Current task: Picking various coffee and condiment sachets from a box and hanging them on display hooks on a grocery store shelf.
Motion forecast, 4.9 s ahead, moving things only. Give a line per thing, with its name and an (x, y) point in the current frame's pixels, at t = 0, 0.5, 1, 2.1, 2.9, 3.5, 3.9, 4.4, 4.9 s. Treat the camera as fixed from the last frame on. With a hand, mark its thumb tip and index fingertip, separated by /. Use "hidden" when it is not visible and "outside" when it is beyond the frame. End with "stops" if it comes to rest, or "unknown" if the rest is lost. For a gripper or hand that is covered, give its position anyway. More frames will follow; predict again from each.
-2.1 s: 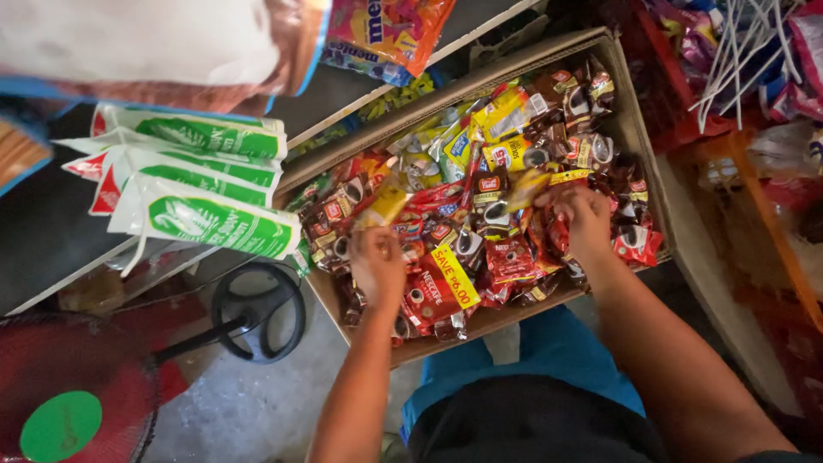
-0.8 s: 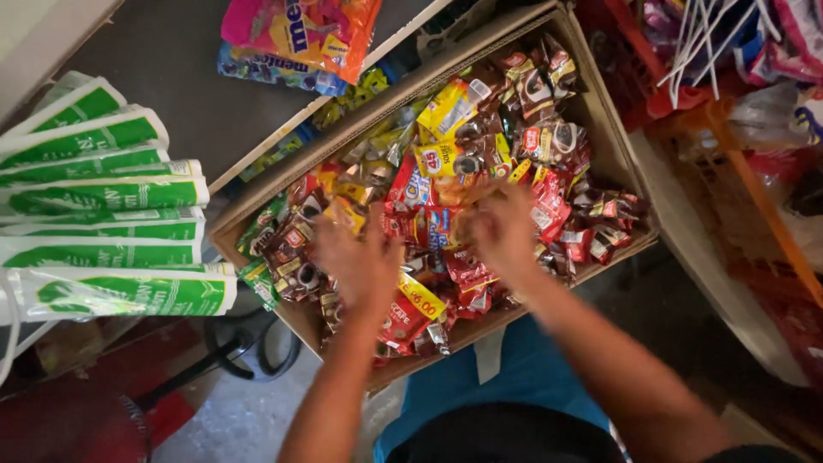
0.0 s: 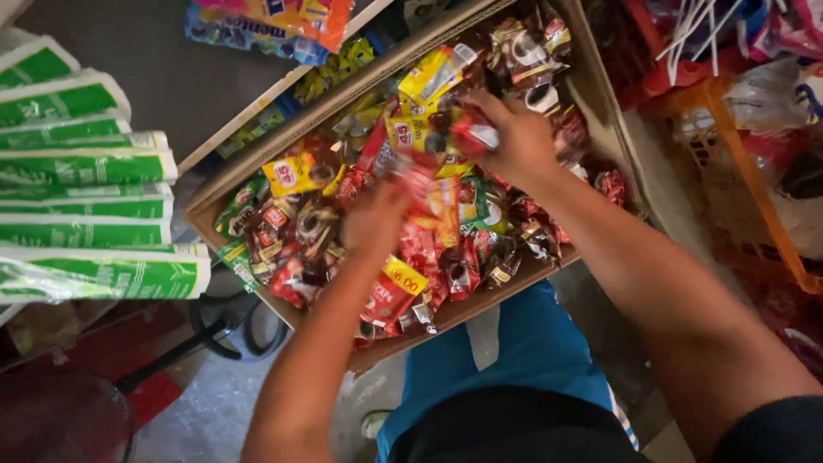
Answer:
yellow patis sachet: hidden hidden hidden hidden hidden hidden hidden (293, 294) (354, 278)
red Nescafe pack with yellow price strip: (392, 289) (392, 289) (392, 289) (386, 282) (350, 368) stops
small red Nescafe sachet: (473, 132) (431, 149) (431, 149) hidden hidden hidden hidden hidden hidden
left hand: (404, 202)/(400, 192) (421, 242)/(427, 232) (434, 262)/(441, 252) (423, 319)/(402, 281) (333, 311)/(327, 283) (293, 270)/(255, 238) (257, 272)/(259, 263) (250, 358)/(246, 346) (378, 323)/(378, 317)
right hand: (465, 147)/(472, 94) (472, 243)/(484, 208) (500, 234)/(487, 229) (423, 302)/(406, 276) (405, 325)/(398, 304) (301, 291)/(276, 254) (344, 296)/(329, 259) (315, 315)/(307, 299) (403, 300)/(399, 291)

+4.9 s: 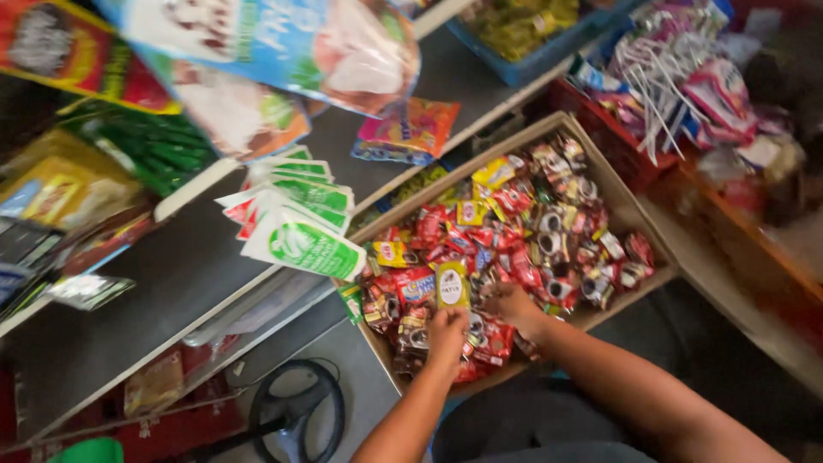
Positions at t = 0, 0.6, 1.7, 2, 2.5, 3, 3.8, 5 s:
white wire display hook: hidden hidden (671, 7) (603, 66) (429, 241) (368, 307) (19, 207) outside
left hand: (467, 318)/(467, 314) (586, 210)/(588, 209) (617, 118)/(618, 115) (598, 89)/(596, 61) (471, 241)/(473, 228) (374, 322)/(375, 313) (62, 230)/(20, 209) outside
right hand: (483, 303)/(480, 299) (622, 181)/(621, 181) (699, 49)/(701, 57) (644, 84)/(649, 93) (490, 227)/(493, 236) (391, 327)/(367, 315) (54, 298)/(45, 290) outside

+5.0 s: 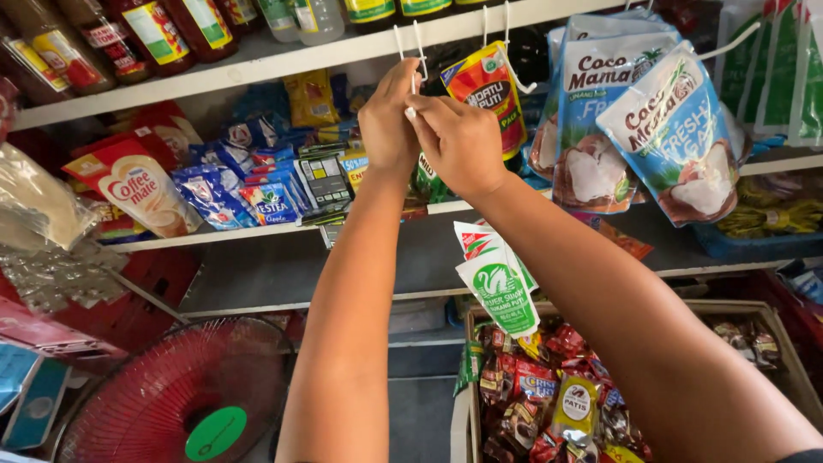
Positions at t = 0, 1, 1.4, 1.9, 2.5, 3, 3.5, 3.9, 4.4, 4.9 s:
white wire display hook: (413, 62) (516, 84) stops
red Great Taste coffee sachet: hidden hidden hidden hidden (643, 402) (652, 360) (663, 391) (667, 404) (643, 398) (668, 352)
left hand: (416, 84)/(413, 60) (571, 286)/(578, 287) (656, 344)/(656, 349) (676, 408)/(669, 396) (624, 396)/(629, 390) (625, 361)/(612, 357) (645, 374)/(643, 387) (635, 382)/(622, 383) (621, 361)/(622, 370) (626, 373)/(621, 375)
right hand: (414, 115)/(411, 102) (585, 312)/(583, 300) (662, 366)/(657, 360) (733, 408)/(725, 398) (713, 428)/(707, 405) (747, 418)/(722, 397) (714, 397)/(708, 355) (672, 404)/(661, 395) (664, 407)/(643, 392) (718, 337)/(714, 340)

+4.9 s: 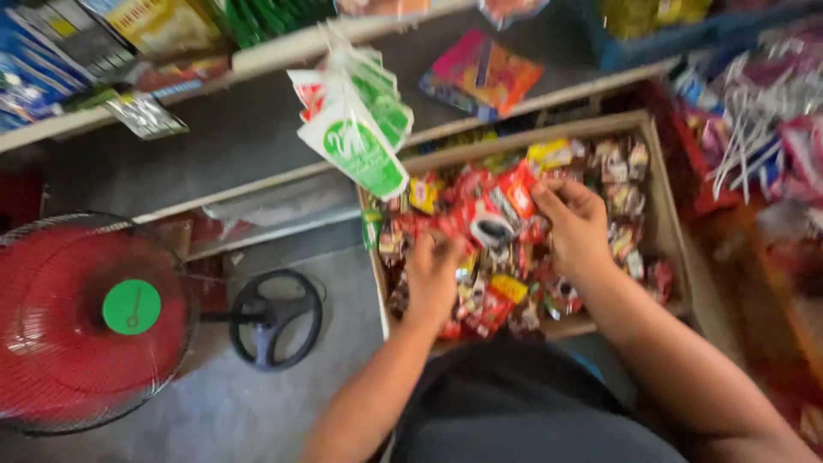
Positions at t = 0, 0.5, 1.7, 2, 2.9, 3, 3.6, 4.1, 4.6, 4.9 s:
red Great Taste coffee sachet: (496, 211) (468, 242) (10, 21) outside outside outside outside outside hidden hidden
left hand: (460, 242)/(457, 244) (437, 244)/(423, 215) outside outside outside outside outside (166, 35)/outside (398, 213)/(398, 205) (461, 261)/(461, 257)
right hand: (540, 186)/(536, 190) (488, 209)/(490, 202) outside outside outside outside outside (200, 60)/outside (416, 224)/(407, 200) (467, 265)/(461, 255)

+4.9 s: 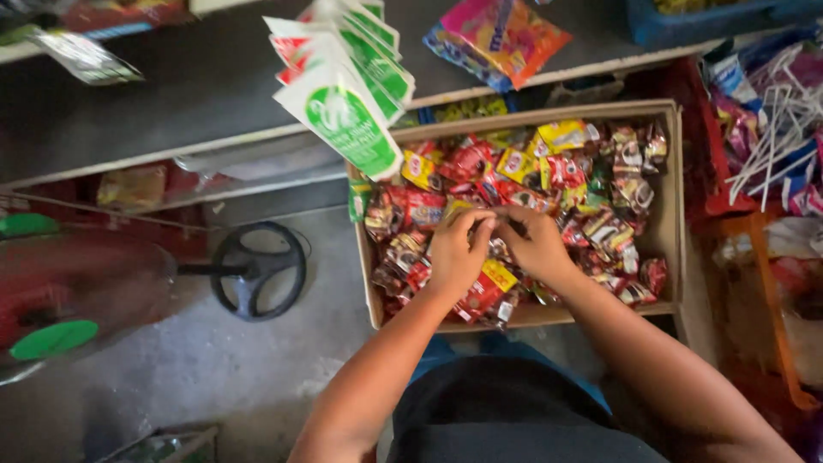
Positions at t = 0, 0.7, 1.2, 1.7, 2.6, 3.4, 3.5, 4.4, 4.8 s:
red Great Taste coffee sachet: (517, 195) (517, 195) (517, 195) (517, 195) (510, 205) (543, 230) (543, 228) (486, 246) (270, 150)
brown coffee sachet: hidden (491, 246) (491, 246) (516, 245) (527, 272) (540, 284) (540, 284) hidden hidden
left hand: (490, 219)/(490, 214) (457, 280)/(447, 255) (479, 262)/(477, 233) (510, 280)/(528, 263) (508, 213)/(478, 204) (511, 237)/(510, 244) (514, 239)/(512, 243) (461, 224)/(451, 206) (131, 79)/(115, 82)
right hand: (494, 224)/(488, 212) (515, 277)/(508, 268) (507, 285)/(502, 257) (551, 235)/(514, 241) (536, 279)/(547, 253) (554, 221)/(548, 216) (558, 215)/(554, 212) (479, 198)/(472, 198) (218, 74)/(205, 59)

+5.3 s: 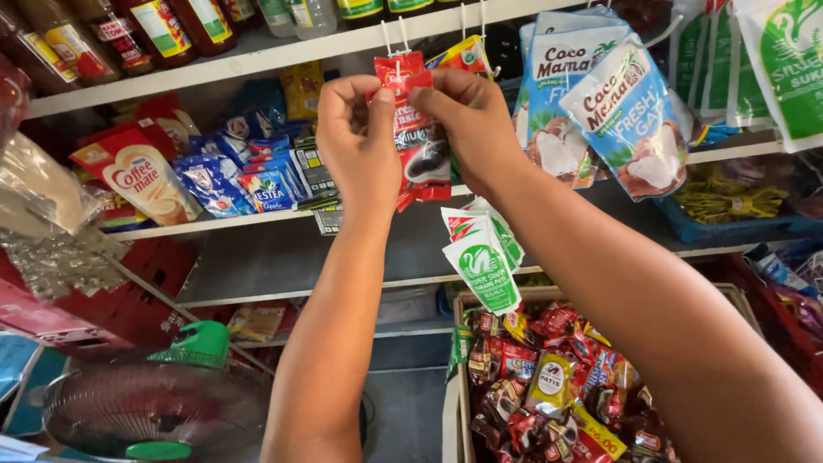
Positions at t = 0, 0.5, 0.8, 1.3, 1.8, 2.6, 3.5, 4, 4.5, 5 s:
red Great Taste coffee sachet: (419, 141) (414, 145) (407, 141) (411, 109) (400, 117) hidden hidden hidden hidden hidden
crumpled red coffee sachet: (524, 328) (524, 328) (524, 328) (524, 328) (524, 328) (524, 328) (524, 328) (533, 341) (559, 354) (587, 381)
left hand: (386, 89)/(377, 87) (383, 96)/(376, 93) (384, 99)/(365, 94) (405, 118)/(389, 107) (404, 184)/(366, 172) (619, 383)/(618, 370) (628, 422)/(603, 387) (592, 371)/(590, 348) (584, 355)/(570, 320) (623, 363)/(596, 357)
right hand: (415, 97)/(406, 90) (409, 102)/(406, 98) (412, 137)/(426, 101) (425, 146)/(422, 98) (448, 217)/(449, 168) (660, 430)/(652, 421) (658, 420)/(649, 412) (635, 413)/(629, 405) (636, 413)/(629, 406) (642, 381)/(660, 330)

